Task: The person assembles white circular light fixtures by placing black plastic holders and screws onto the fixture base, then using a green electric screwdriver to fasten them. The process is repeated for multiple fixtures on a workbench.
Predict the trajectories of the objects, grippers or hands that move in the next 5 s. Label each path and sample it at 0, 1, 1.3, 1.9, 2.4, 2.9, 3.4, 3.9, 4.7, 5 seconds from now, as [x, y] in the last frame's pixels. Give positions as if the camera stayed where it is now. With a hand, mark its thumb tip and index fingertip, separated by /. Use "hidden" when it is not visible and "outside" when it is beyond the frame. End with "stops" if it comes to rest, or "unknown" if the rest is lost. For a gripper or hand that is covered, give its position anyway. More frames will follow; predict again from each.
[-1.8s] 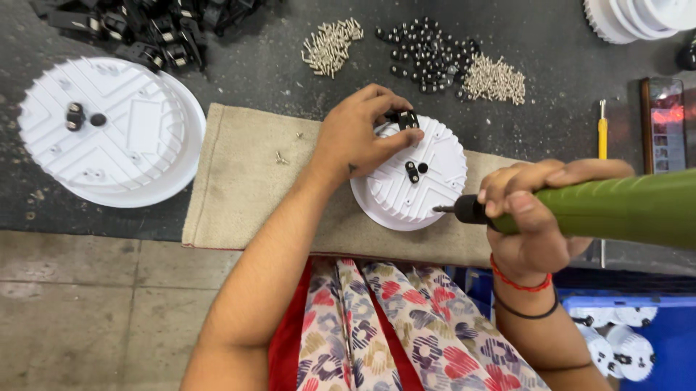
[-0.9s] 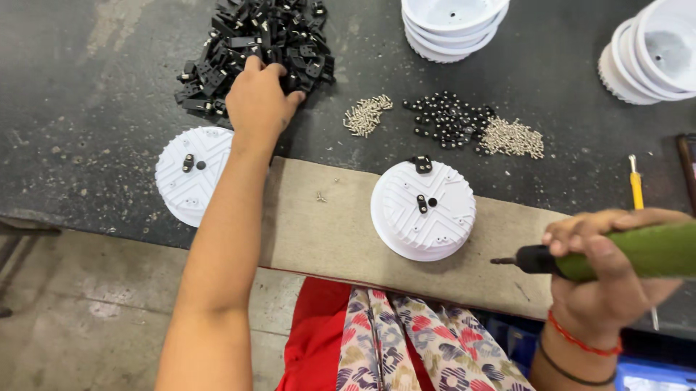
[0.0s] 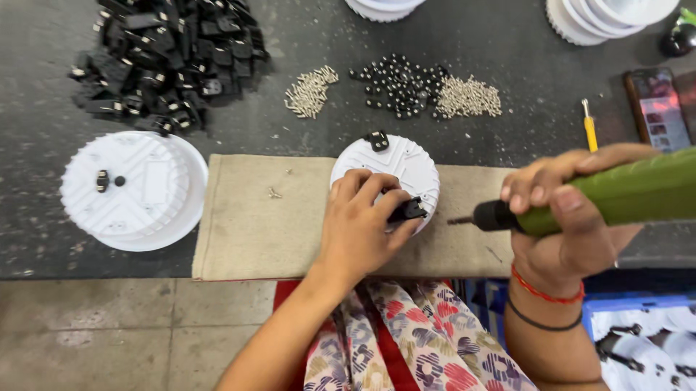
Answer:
green electric screwdriver: [598, 198] [568, 169] [567, 182] [596, 160] hidden hidden hidden [626, 48] stops
black plastic spring holder: [408, 211] [415, 210] [414, 210] [413, 212] [428, 277] [400, 218] [407, 226] [396, 223] stops
left hand: [413, 220]/[403, 194] [423, 222]/[412, 199] [425, 222]/[412, 199] [420, 223]/[412, 198] [424, 296]/[433, 271] [414, 236]/[396, 216] [407, 248]/[406, 249] [398, 229]/[402, 252] [399, 232]/[399, 260] [401, 233]/[401, 262]
right hand: [567, 187]/[587, 175] [494, 162]/[535, 131] [492, 173]/[528, 150] [581, 171]/[597, 123] [457, 276]/[416, 260] [413, 232]/[413, 244] [410, 236]/[405, 258] [435, 262]/[427, 259] [499, 125]/[501, 119] [501, 134]/[500, 126]

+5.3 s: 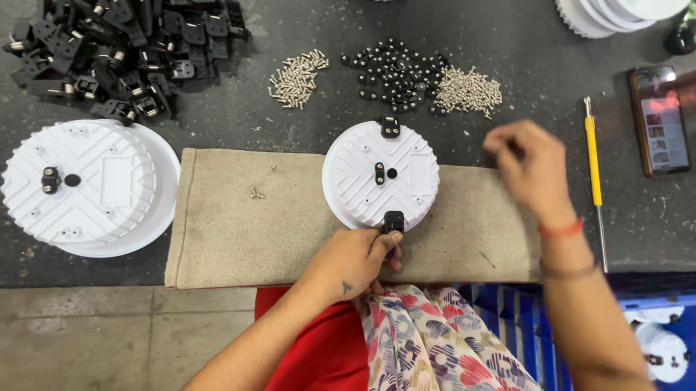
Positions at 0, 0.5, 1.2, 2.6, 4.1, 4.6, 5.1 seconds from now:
green electric screwdriver: [645, 50] [645, 50] [645, 50] [645, 50] [655, 156] [572, 185] [573, 192]
black plastic spring holder: [394, 223] [395, 221] [395, 220] [399, 217] [402, 214] [405, 214] [408, 214]
small silver screw: [486, 146] [398, 216] stops
small silver screw: hidden hidden [468, 135] [392, 214] stops
right hand: [494, 140]/[491, 136] [409, 218]/[406, 207] [481, 149]/[469, 137] [402, 216]/[403, 204] [642, 147]/[682, 110] [558, 166]/[579, 155] [511, 186]/[542, 166]

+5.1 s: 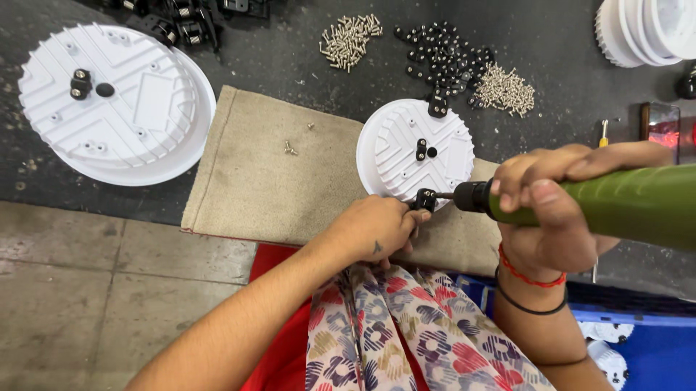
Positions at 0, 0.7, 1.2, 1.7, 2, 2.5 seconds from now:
green electric screwdriver: [593, 202] [589, 194] [582, 197] [612, 166] [671, 189] outside
black plastic spring holder: [425, 201] [425, 199] [426, 200] [425, 199] [415, 199] [404, 198]
left hand: [424, 213]/[405, 242] [424, 211]/[406, 242] [425, 212]/[408, 243] [425, 212]/[407, 245] [417, 212]/[400, 238] [406, 211]/[391, 237]
right hand: [555, 181]/[591, 166] [581, 171]/[614, 158] [538, 181]/[577, 163] outside/[656, 124] outside outside

